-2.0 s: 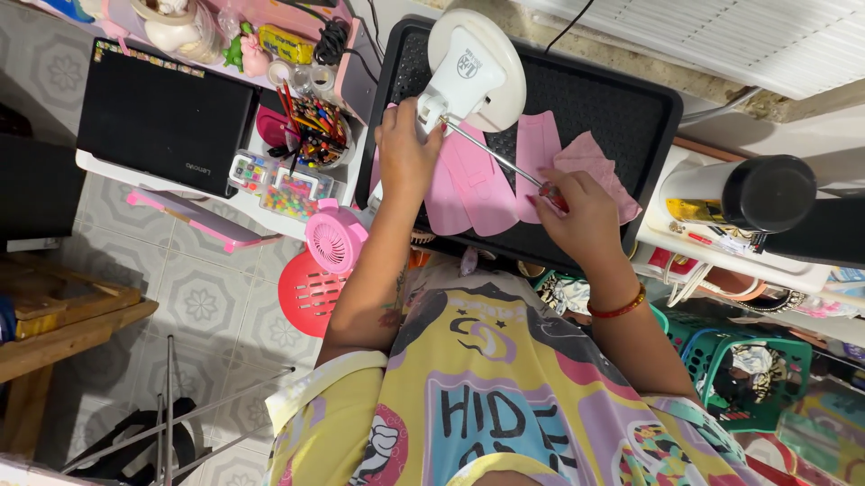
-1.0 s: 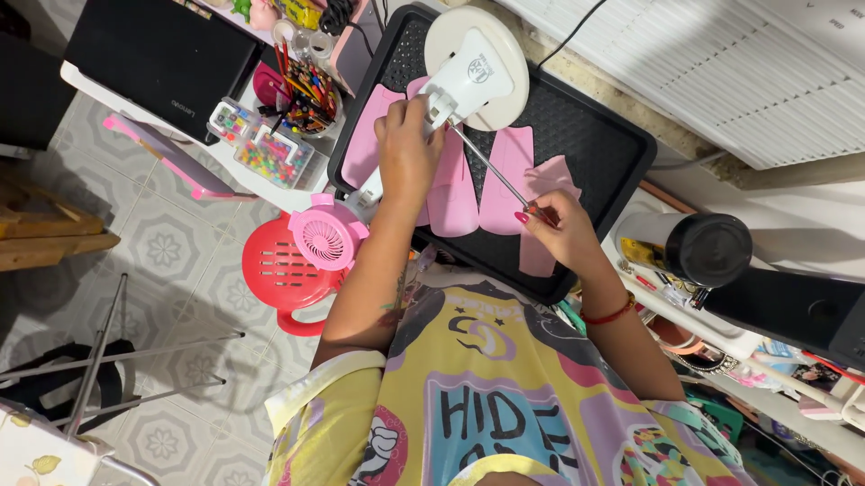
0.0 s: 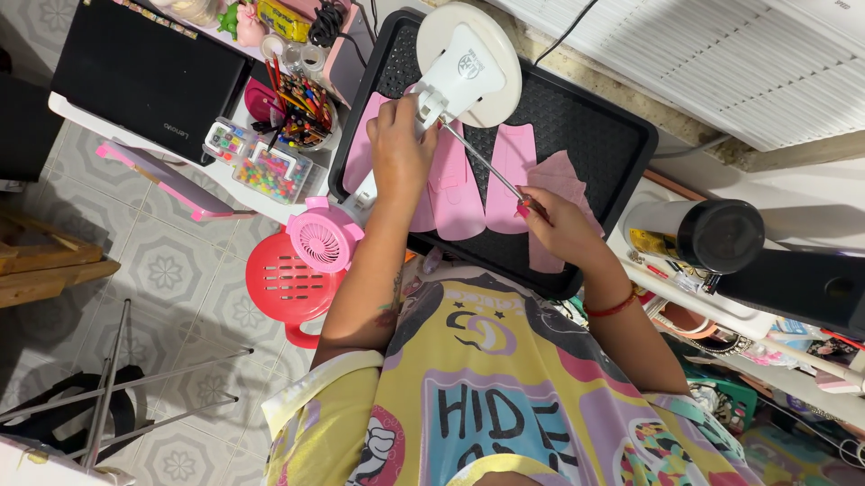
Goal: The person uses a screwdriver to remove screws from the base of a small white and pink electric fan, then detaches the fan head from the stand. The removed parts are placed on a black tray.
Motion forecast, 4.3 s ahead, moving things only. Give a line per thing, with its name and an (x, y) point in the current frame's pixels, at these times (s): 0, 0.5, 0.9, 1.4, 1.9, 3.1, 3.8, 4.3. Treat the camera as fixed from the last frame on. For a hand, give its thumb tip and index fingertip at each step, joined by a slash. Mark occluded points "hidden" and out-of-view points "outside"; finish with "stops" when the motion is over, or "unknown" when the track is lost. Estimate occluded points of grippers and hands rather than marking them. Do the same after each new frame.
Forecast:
right hand: (522, 212)/(519, 192) (545, 191)/(540, 177) (533, 221)/(534, 194) (532, 212)/(544, 183) (537, 209)/(546, 189) (530, 203)/(543, 182) (529, 212)/(542, 188) (526, 213)/(542, 196)

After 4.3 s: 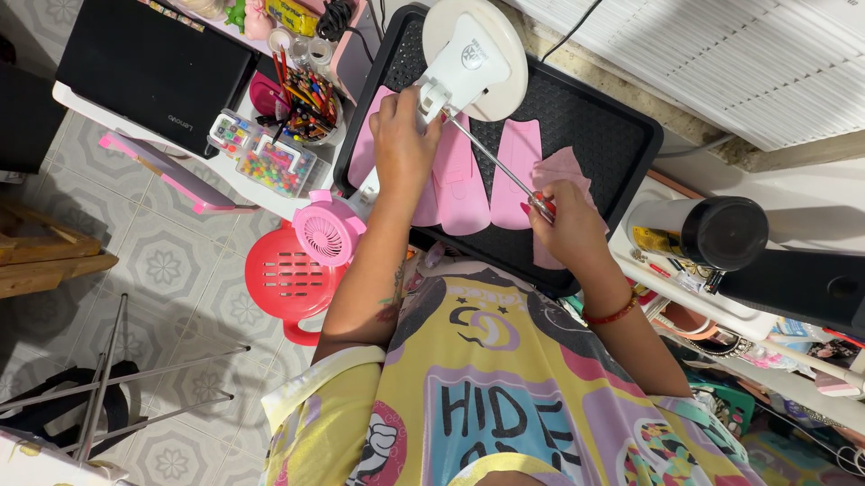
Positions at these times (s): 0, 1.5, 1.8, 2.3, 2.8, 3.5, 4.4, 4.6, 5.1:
red-handled screwdriver: (504, 169) (500, 176) (504, 171) (497, 176) (500, 174) (503, 163) (490, 176) (489, 181) (498, 174)
round white fan base: (473, 59) (470, 65) (471, 64) (468, 62) (468, 62) (458, 58) (456, 59) (456, 58) (463, 58)
left hand: (438, 126)/(421, 90) (437, 128)/(419, 95) (437, 130)/(420, 96) (434, 127)/(416, 94) (436, 128)/(415, 95) (427, 123)/(405, 92) (426, 123)/(402, 93) (427, 125)/(403, 94) (431, 125)/(409, 94)
right hand: (530, 213)/(547, 196) (524, 214)/(522, 201) (529, 211)/(538, 193) (523, 217)/(516, 196) (526, 214)/(531, 183) (540, 206)/(543, 185) (523, 212)/(516, 204) (519, 220)/(516, 208) (523, 212)/(521, 197)

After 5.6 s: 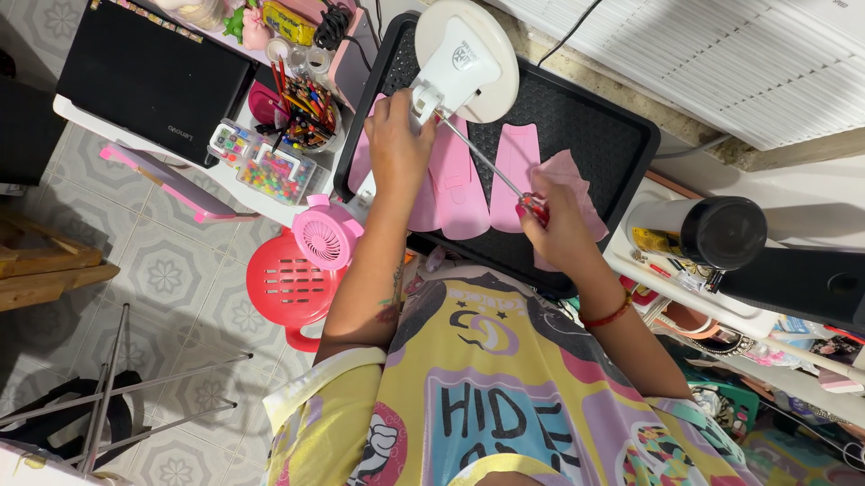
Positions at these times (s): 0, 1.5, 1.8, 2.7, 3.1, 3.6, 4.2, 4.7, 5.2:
red-handled screwdriver: (497, 171) (497, 165) (496, 161) (494, 171) (497, 168) (565, 160) (553, 177) (547, 190) (548, 197)
pink and white fan head with arm: (335, 227) (333, 227) (332, 228) (335, 227) (337, 226) (339, 226) (354, 210) (338, 229) (368, 217)
round white fan base: (465, 61) (457, 56) (455, 56) (460, 59) (456, 70) (458, 74) stops
left hand: (433, 125)/(412, 92) (427, 122)/(401, 89) (426, 123)/(401, 90) (431, 124)/(408, 91) (433, 124)/(408, 91) (429, 117)/(402, 88) (410, 98)/(377, 73) (458, 145)/(434, 123) (483, 161)/(472, 125)
right hand: (523, 217)/(533, 189) (532, 204)/(537, 190) (533, 201)/(544, 183) (521, 209)/(522, 192) (526, 207)/(536, 190) (571, 209)/(589, 195) (580, 213)/(575, 191) (576, 230)/(569, 204) (576, 234)/(568, 210)

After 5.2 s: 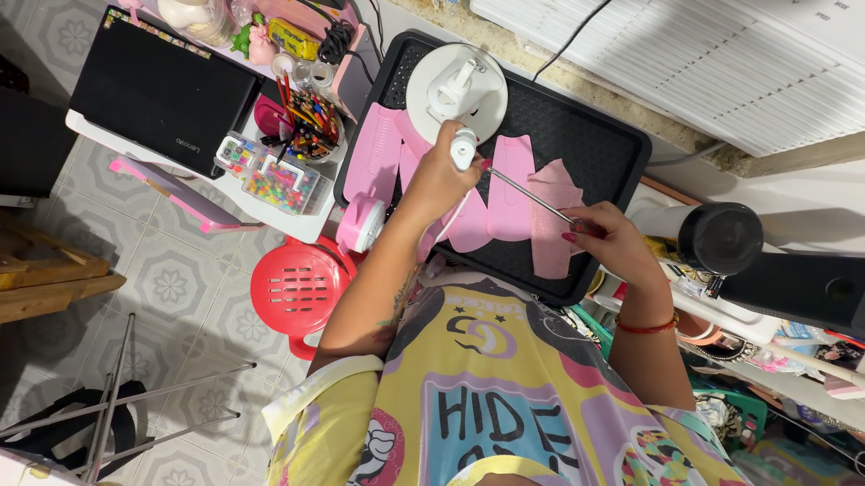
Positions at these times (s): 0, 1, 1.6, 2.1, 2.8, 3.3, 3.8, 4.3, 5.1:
red-handled screwdriver: (543, 203) (557, 138) (539, 123) stops
pink and white fan head with arm: (368, 224) (371, 231) (359, 241) (352, 243) (328, 280) (306, 265) (332, 178) (346, 164) (385, 173)
pink cleaning cloth: (553, 220) (553, 220) (562, 209) (589, 203) (463, 203) (445, 203) (455, 207) (461, 192) (378, 214)
left hand: (480, 168)/(468, 134) (450, 140)/(430, 114) (446, 196)/(438, 176) (464, 224)/(439, 200) (464, 227)/(433, 206) (437, 223)/(428, 210) (392, 242)/(384, 245) (393, 229)/(371, 221) (432, 245)/(407, 225)
right hand: (573, 240)/(565, 216) (553, 171)/(548, 153) (505, 216)/(521, 180) (626, 204)/(626, 196) (484, 177)/(487, 168) (450, 218)/(440, 196) (468, 198)/(456, 184) (471, 202)/(463, 201) (428, 209)/(398, 203)

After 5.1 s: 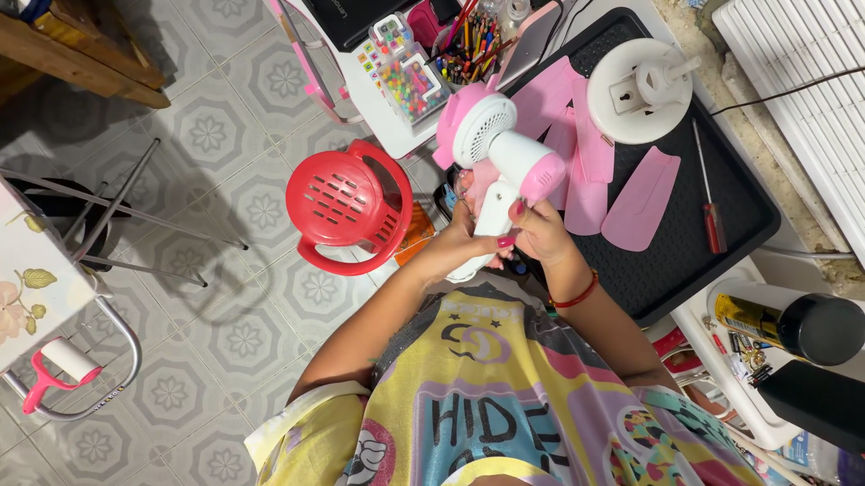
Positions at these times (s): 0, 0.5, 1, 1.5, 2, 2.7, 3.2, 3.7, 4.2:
pink and white fan head with arm: (497, 146) (473, 134) (459, 141) (502, 164) (487, 201) (460, 218) (467, 211) (460, 208) (419, 182)
pink cleaning cloth: (480, 186) (568, 155) (476, 202) (543, 130) (504, 143) (467, 168) (536, 179) (510, 193) (442, 197)
left hand: (501, 240)/(480, 204) (462, 209)/(441, 189) (447, 219)/(424, 198) (443, 218)/(441, 201) (434, 186)/(437, 178) (437, 183)/(455, 187) (429, 189)/(448, 193) (421, 185)/(438, 185) (385, 164)/(410, 161)
right hand: (525, 206)/(495, 183) (566, 154)/(569, 135) (511, 206)/(496, 181) (511, 171)/(564, 121) (498, 210)/(500, 151) (480, 209)/(469, 180) (560, 175)/(545, 166) (511, 192)/(502, 174) (452, 214)/(440, 191)

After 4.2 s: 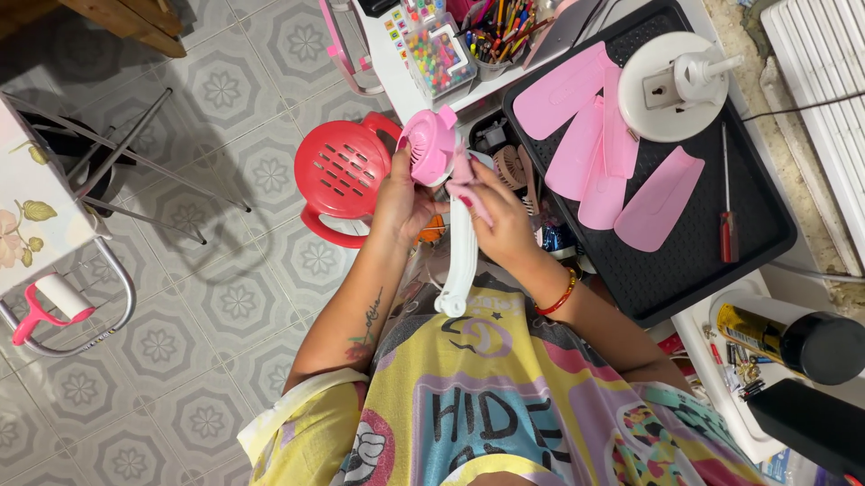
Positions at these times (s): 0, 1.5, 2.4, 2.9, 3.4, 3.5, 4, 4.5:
pink and white fan head with arm: (441, 165) (445, 170) (455, 165) (456, 173) (460, 176) (460, 176) (456, 170) (446, 161)
pink cleaning cloth: (465, 184) (451, 164) (473, 180) (532, 156) (495, 183) (508, 182) (498, 168) (479, 151)
left hand: (409, 143)/(434, 142) (430, 153)/(451, 151) (430, 152)/(453, 149) (432, 160)/(449, 159) stops
right hand: (473, 202)/(464, 178) (449, 204)/(451, 195) (483, 208)/(454, 179) (532, 166)/(532, 139) (514, 188)/(487, 175) (527, 183)/(502, 163) (514, 179)/(494, 164) (479, 191)/(468, 173)

